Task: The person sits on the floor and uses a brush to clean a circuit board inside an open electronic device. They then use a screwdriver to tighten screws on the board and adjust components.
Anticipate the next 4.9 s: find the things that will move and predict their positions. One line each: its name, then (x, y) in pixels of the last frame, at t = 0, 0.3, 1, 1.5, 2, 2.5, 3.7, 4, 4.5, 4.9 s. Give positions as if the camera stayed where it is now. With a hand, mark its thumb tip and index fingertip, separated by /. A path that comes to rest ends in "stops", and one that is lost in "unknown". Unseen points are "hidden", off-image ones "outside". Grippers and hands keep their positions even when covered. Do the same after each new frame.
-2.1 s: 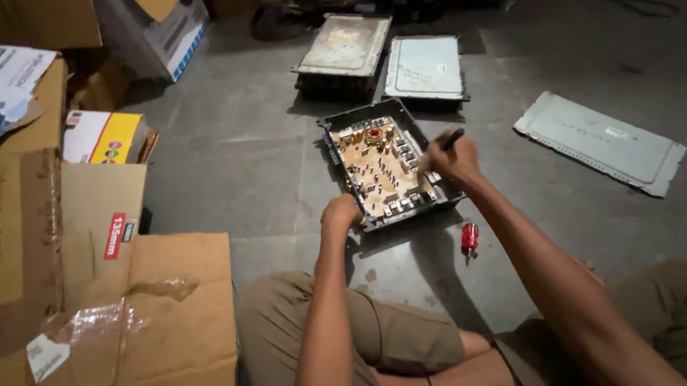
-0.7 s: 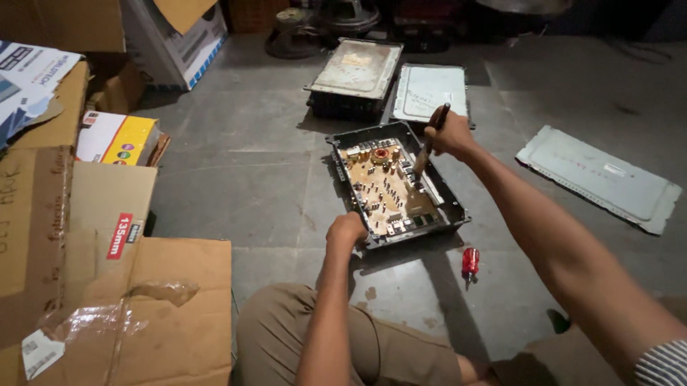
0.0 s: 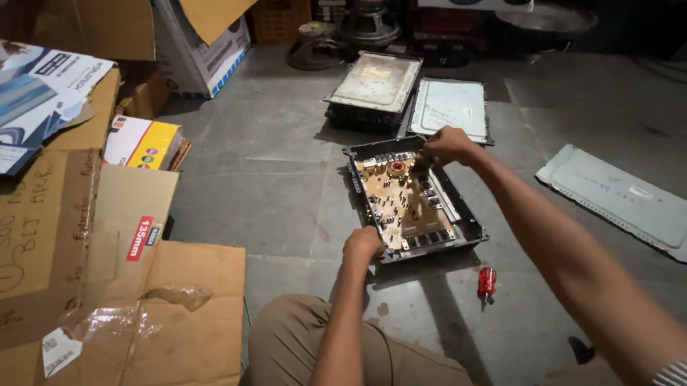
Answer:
paintbrush with black handle: (428, 155) (432, 151) (410, 147) (377, 158) (377, 154) (390, 151) (412, 176) (414, 173) (407, 208) (413, 216)
left hand: (376, 254)/(375, 250) (377, 252)/(374, 249) (381, 250)/(378, 246) (386, 249)/(381, 248) (389, 252)/(382, 247) (393, 248)/(380, 246) (390, 254)/(384, 249) (385, 253)/(381, 247) stops
right hand: (425, 152)/(425, 150) (437, 146)/(445, 142) (425, 148)/(425, 151) (386, 159)/(386, 155) (381, 153)/(390, 150) (397, 149)/(400, 147) (427, 170)/(433, 176) (434, 173)/(433, 169) (428, 207)/(434, 209) (432, 222)/(437, 224)

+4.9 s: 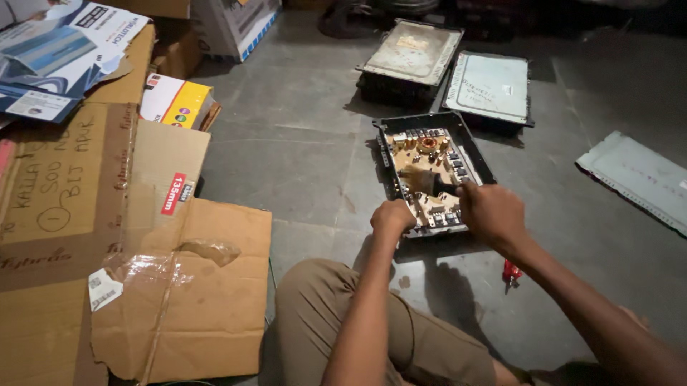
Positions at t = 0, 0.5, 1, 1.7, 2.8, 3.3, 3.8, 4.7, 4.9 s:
paintbrush with black handle: (441, 187) (446, 190) (447, 190) (448, 189) (447, 189) (446, 189) (454, 200) (464, 203) (515, 190)
left hand: (406, 221)/(404, 219) (405, 223)/(400, 217) (405, 224)/(400, 219) (405, 224)/(400, 219) (392, 203)/(398, 197) (394, 202)/(399, 197) (393, 200)/(395, 204) (397, 200)/(400, 196) (396, 200)/(398, 198)
right hand: (461, 194)/(466, 196) (465, 195)/(469, 197) (466, 196)/(469, 197) (466, 196)/(469, 197) (465, 195)/(468, 198) (466, 196)/(469, 200) (482, 192)/(480, 183) (497, 188)/(499, 180) (528, 181)/(534, 174)

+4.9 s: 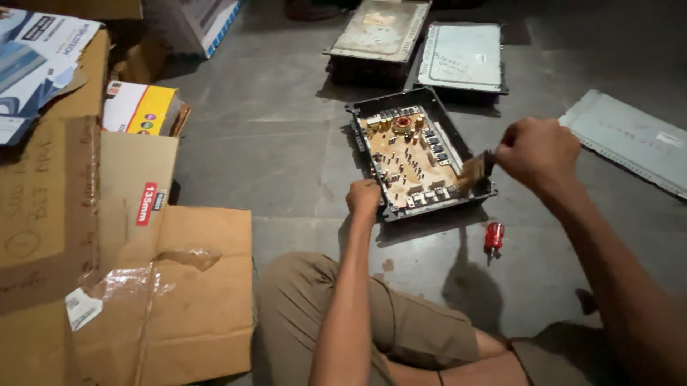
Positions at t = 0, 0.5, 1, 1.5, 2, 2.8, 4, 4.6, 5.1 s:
paintbrush with black handle: (485, 163) (486, 125) (425, 114) (422, 101) (452, 106) (488, 193) (510, 146) (579, 193) (579, 193)
stubby red screwdriver: (493, 239) (493, 239) (493, 239) (493, 239) (493, 239) (493, 239) (493, 239) (493, 239) (514, 215)
open black device with circuit board: (416, 155) (416, 150) (417, 152) (411, 151) (412, 150) (410, 162) (435, 177) (433, 178) (428, 180)
left hand: (375, 185)/(377, 183) (374, 187)/(374, 184) (374, 182)/(364, 185) (371, 173)/(361, 186) (380, 175)/(357, 180) (364, 185)/(337, 177) (370, 175)/(370, 173) (370, 169)/(365, 170) (339, 168)/(341, 167)
right hand: (497, 152)/(502, 144) (490, 138)/(489, 132) (446, 127)/(450, 123) (433, 101)/(442, 108) (470, 115)/(469, 119) (498, 194)/(506, 190) (540, 149)/(538, 160) (513, 220)/(498, 200) (509, 212)/(520, 202)

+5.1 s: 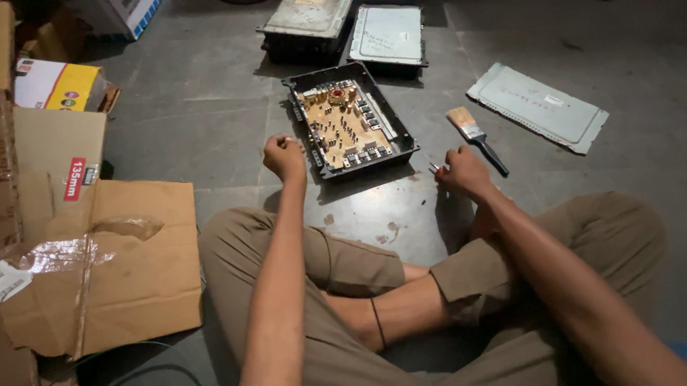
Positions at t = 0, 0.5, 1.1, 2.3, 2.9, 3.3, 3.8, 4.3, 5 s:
stubby red screwdriver: (442, 172) (450, 173) (451, 180) (449, 175) (441, 164) (432, 153) (437, 155) (439, 160) (429, 154)
open black device with circuit board: (348, 120) (348, 120) (348, 120) (348, 120) (348, 120) (364, 120) (361, 122) (373, 133) (376, 137)
left hand: (287, 138)/(290, 138) (277, 163)/(277, 167) (367, 207)/(368, 212) (367, 176)/(373, 176) (314, 171)/(316, 175) (335, 168)/(329, 178) (344, 171)/(333, 183) (332, 162)/(328, 180) (334, 168)/(327, 181)
right hand: (441, 174)/(450, 166) (433, 200)/(436, 194) (427, 209)/(427, 198) (447, 181)/(454, 160) (434, 163)/(445, 155) (427, 162)/(428, 150) (434, 165)/(433, 156) (438, 164)/(434, 160) (418, 161)/(421, 146)

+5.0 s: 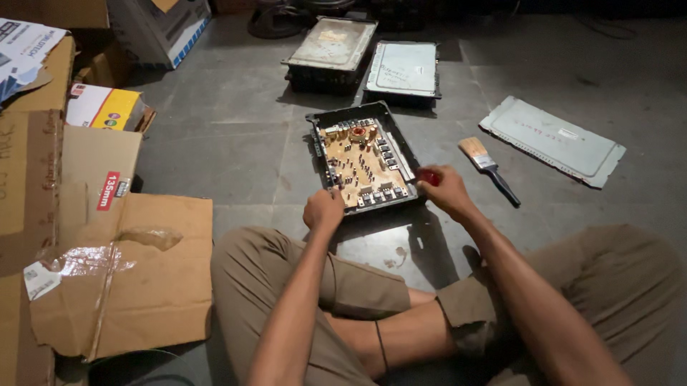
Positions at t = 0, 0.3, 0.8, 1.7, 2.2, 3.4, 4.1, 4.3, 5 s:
stubby red screwdriver: (427, 177) (420, 178) (419, 176) (412, 176) (405, 172) (408, 172) (417, 169) (413, 167) (411, 169)
left hand: (337, 187)/(331, 200) (335, 190)/(330, 201) (335, 188)/(330, 201) (335, 187)/(330, 200) (336, 187)/(330, 201) (342, 187)/(332, 200) (403, 184)/(411, 172) (406, 188)/(418, 174) (405, 185)/(413, 175)
right hand: (418, 184)/(421, 169) (413, 183)/(419, 174) (410, 180)/(416, 170) (408, 183)/(407, 167) (408, 163)/(401, 168) (409, 165)/(407, 171) (408, 166)/(422, 168) (403, 167)/(422, 165) (412, 171)/(418, 168)

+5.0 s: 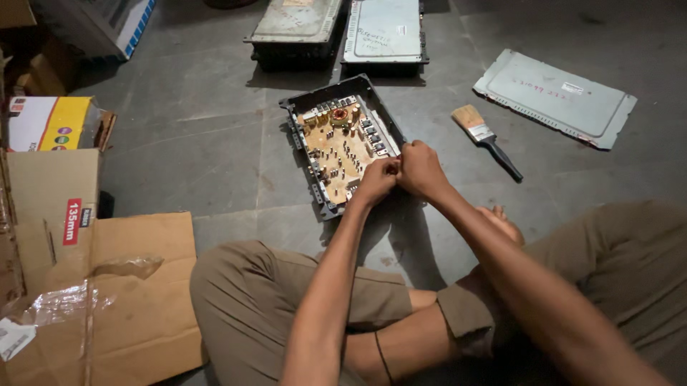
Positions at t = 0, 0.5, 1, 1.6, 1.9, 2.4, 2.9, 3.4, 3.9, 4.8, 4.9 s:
left hand: (394, 177)/(401, 164) (391, 179)/(404, 169) (409, 179)/(404, 169) (408, 178)/(404, 167) (397, 177)/(399, 171) (395, 181)/(402, 172) (391, 182)/(404, 168) (393, 180)/(399, 171) stops
right hand: (399, 163)/(405, 158) (396, 169)/(403, 157) (403, 182)/(408, 175) (398, 183)/(402, 179) (401, 176)/(402, 169) (393, 152)/(420, 145) (397, 170)/(404, 164) (395, 170)/(415, 151) (400, 169)/(398, 164) stops

